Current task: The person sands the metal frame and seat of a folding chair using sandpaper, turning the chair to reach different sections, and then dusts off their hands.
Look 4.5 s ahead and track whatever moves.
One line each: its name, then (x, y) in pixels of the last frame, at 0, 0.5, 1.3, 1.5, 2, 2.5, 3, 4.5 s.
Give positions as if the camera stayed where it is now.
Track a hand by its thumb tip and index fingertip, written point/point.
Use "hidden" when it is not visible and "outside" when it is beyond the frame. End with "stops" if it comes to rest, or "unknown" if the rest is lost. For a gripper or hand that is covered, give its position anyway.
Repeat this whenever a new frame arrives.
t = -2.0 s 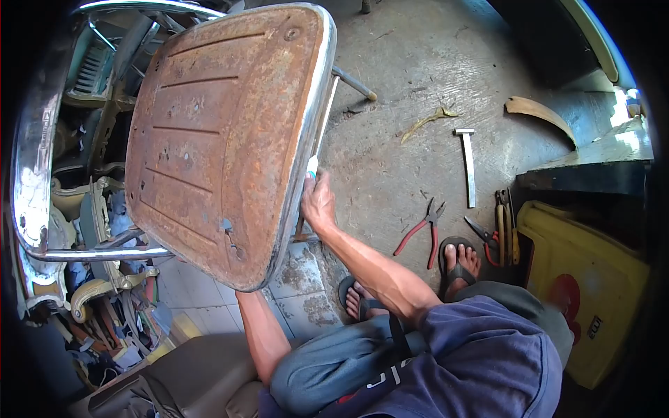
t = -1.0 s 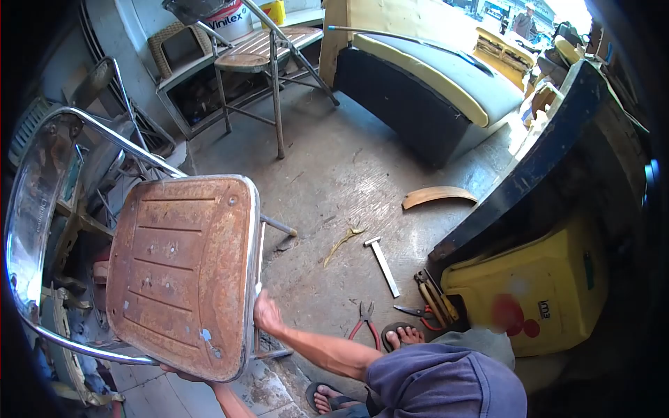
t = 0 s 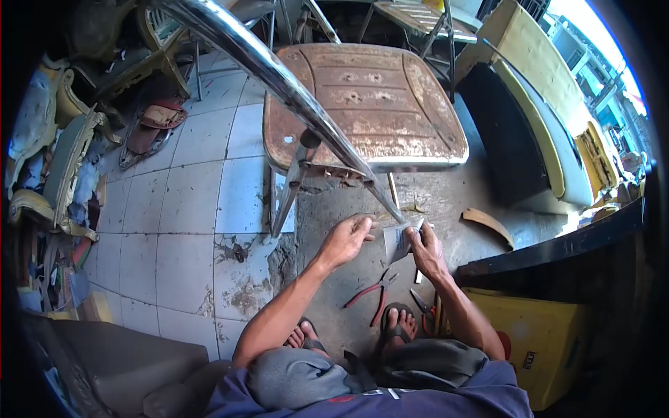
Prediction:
rusty metal folding chair: (361, 107) (372, 114) (367, 135) (367, 130) (364, 186) (372, 157) (362, 159) (368, 145)
piece of sandpaper: (399, 241) (371, 191) (373, 216) (388, 225) (374, 203) (382, 222) (382, 240) (388, 254)
left hand: (368, 218)/(372, 217) (268, 178)/(269, 166) (263, 192)/(256, 170) (273, 195)/(260, 163) (282, 185)/(277, 179) (279, 194)/(283, 183) (268, 205)/(263, 181) (253, 196)/(250, 163)
right hand: (408, 228)/(414, 229) (359, 215)/(364, 187) (364, 228)/(374, 215) (367, 231)/(376, 220) (349, 234)/(363, 224) (354, 232)/(362, 215) (361, 248)/(369, 236) (389, 274)/(395, 250)

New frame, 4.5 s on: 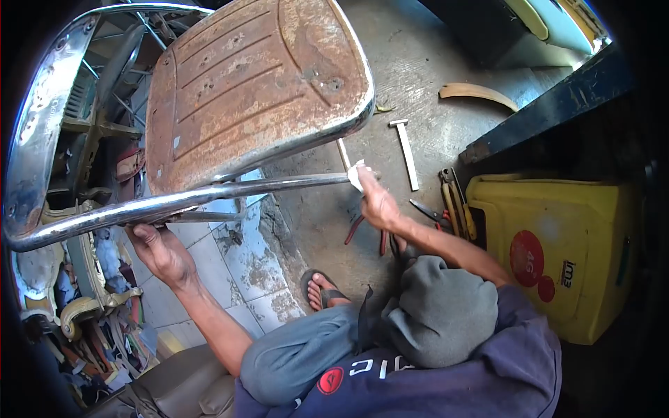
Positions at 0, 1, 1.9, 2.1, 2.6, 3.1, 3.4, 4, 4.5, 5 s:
rusty metal folding chair: (251, 89) (201, 86) (258, 29) (242, 47) (275, 45) (271, 59) (294, 22) (361, 2) outside outside
piece of sandpaper: (356, 176) (331, 104) (339, 174) (339, 154) (371, 161) (388, 148) (369, 159) (338, 173) (378, 156) (373, 158)
left hand: (133, 228)/(133, 198) (190, 180)/(178, 187) (204, 94)/(195, 87) (143, 144)/(156, 142) (188, 159)/(212, 153) (188, 157)/(217, 151) (195, 103)/(222, 118) (268, 5)/(271, 50) (266, 14)/(270, 59) outside
right hand: (367, 198)/(361, 168) (339, 119)/(336, 94) (355, 180)/(346, 157) (351, 164)/(343, 145) (368, 178)/(363, 158) (387, 165)/(380, 144) (371, 177)/(361, 159) (348, 183)/(336, 164) (389, 167)/(377, 150) (395, 167)/(377, 146)

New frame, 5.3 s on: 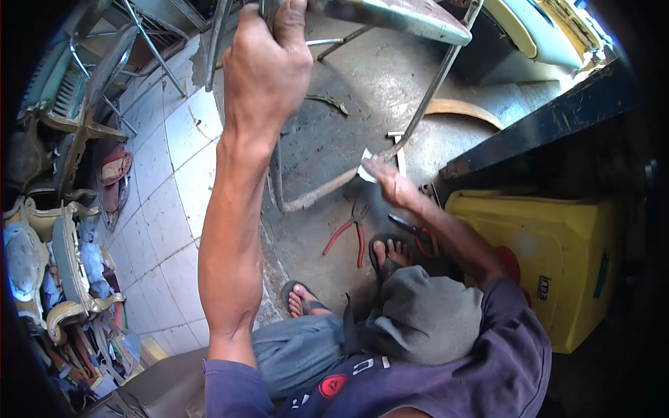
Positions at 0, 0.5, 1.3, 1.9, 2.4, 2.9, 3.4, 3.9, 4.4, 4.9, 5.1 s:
rusty metal folding chair: (376, 13) (377, 10) (389, 14) (374, 21) (371, 27) (383, 32) (387, 28) (380, 26) (372, 28) (354, 30) (378, 30)
piece of sandpaper: (368, 167) (372, 162) (299, 193) (307, 192) (325, 204) (330, 192) (342, 185) (350, 179) (354, 175) (358, 171) (331, 194)
left hand: outside/(300, 6) outside/(278, 20) outside/(309, 15) (328, 8)/(306, 33) (326, 22)/(308, 46) (328, 19)/(311, 43) (331, 25)/(311, 41) (324, 29)/(307, 42) (324, 38)/(307, 46) (312, 43)/(297, 50) (320, 35)/(305, 42)
right hand: (385, 174)/(374, 157) (386, 173)/(374, 152) (317, 197)/(289, 181) (299, 211)/(280, 196) (313, 214)/(300, 196) (338, 197)/(326, 191) (358, 179)/(349, 172) (356, 183)/(349, 172) (337, 194)/(330, 196) (357, 192)/(347, 168) (345, 205)/(329, 181)

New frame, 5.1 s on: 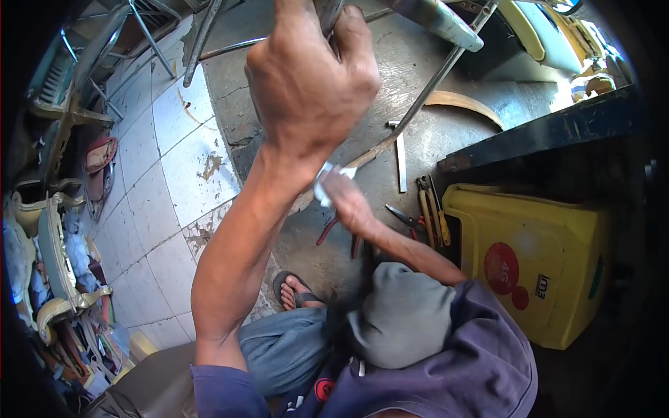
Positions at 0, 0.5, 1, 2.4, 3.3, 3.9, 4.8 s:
rusty metal folding chair: (423, 13) (443, 12) (438, 9) outside outside outside outside
piece of sandpaper: (328, 183) (343, 164) (351, 163) (351, 161) (438, 121) (562, 103) (417, 16)
left hand: (355, 8)/(334, 13) (369, 9)/(349, 11) (373, 6)/(354, 6) (346, 17)/(332, 11) (350, 20)/(333, 13) (320, 38)/(305, 41) (262, 78)/(250, 79)
right hand: (343, 195)/(327, 169) (351, 187)/(352, 154) (341, 194)/(354, 160) (365, 181)/(352, 156) (443, 138)/(445, 117) (532, 101)/(560, 81) (463, 46)/(431, 10)

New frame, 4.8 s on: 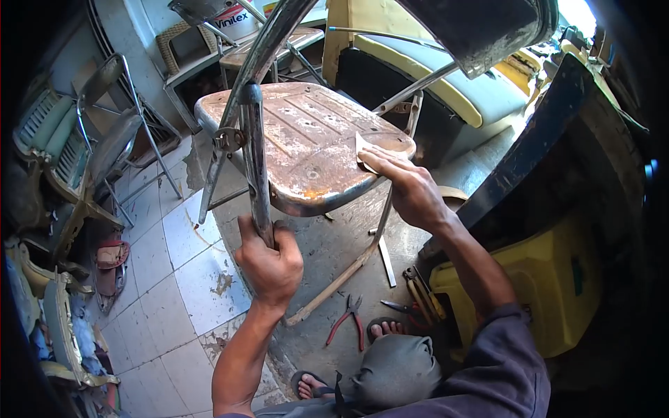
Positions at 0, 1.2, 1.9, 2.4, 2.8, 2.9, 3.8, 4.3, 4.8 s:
rusty metal folding chair: (303, 136) (299, 138) (311, 138) (315, 140) (316, 137) (316, 136) (324, 125) (331, 121) (335, 125)
piece of sandpaper: (367, 152) (375, 152) (403, 150) (402, 161) (411, 157) (404, 161) (405, 156) (415, 149) (421, 147)
left hand: (275, 225)/(269, 227) (262, 233)/(257, 230) (265, 227)/(260, 224) (266, 228)/(262, 231) (268, 224)/(263, 222) (268, 223)/(263, 220) (291, 197)/(286, 200) (301, 191)/(294, 191) (299, 195)/(293, 193)
right hand: (403, 164)/(375, 144) (408, 171)/(381, 149) (383, 200)/(387, 162) (388, 201)/(404, 161) (393, 186)/(414, 151) (390, 191)/(411, 156) (373, 197)/(386, 159) (363, 185)/(403, 154) (378, 167)/(421, 147)

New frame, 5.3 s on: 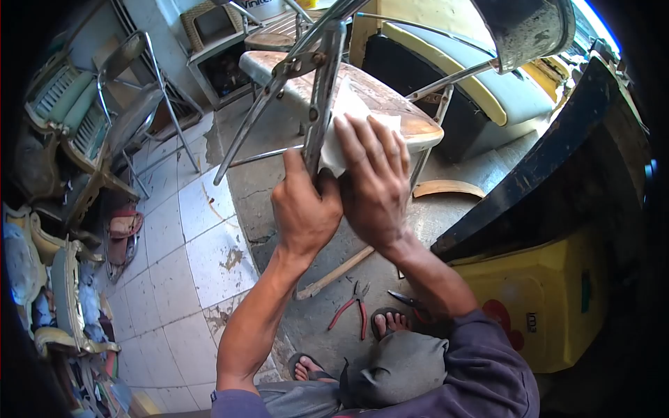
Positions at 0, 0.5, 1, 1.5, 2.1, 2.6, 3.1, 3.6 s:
rusty metal folding chair: (355, 92) (321, 97) (308, 99) (306, 105) (320, 99) (326, 93) (334, 95) (327, 116)
piece of sandpaper: (355, 123) (336, 145) (332, 137) (343, 132) (335, 144) (350, 135) (362, 138) (417, 171)
left hand: (323, 169)/(313, 162) (311, 181)/(299, 169) (311, 183)/(297, 171) (312, 186)/(299, 169) (307, 181)/(296, 168) (320, 175)/(308, 162) (311, 182)/(302, 170) (277, 206)/(271, 196)
right hand: (354, 167)/(345, 127) (336, 179)/(331, 133) (344, 163)/(331, 130) (360, 164)/(349, 139) (353, 186)/(335, 150) (356, 178)/(351, 140) (372, 165)/(371, 133) (425, 157)/(423, 151)

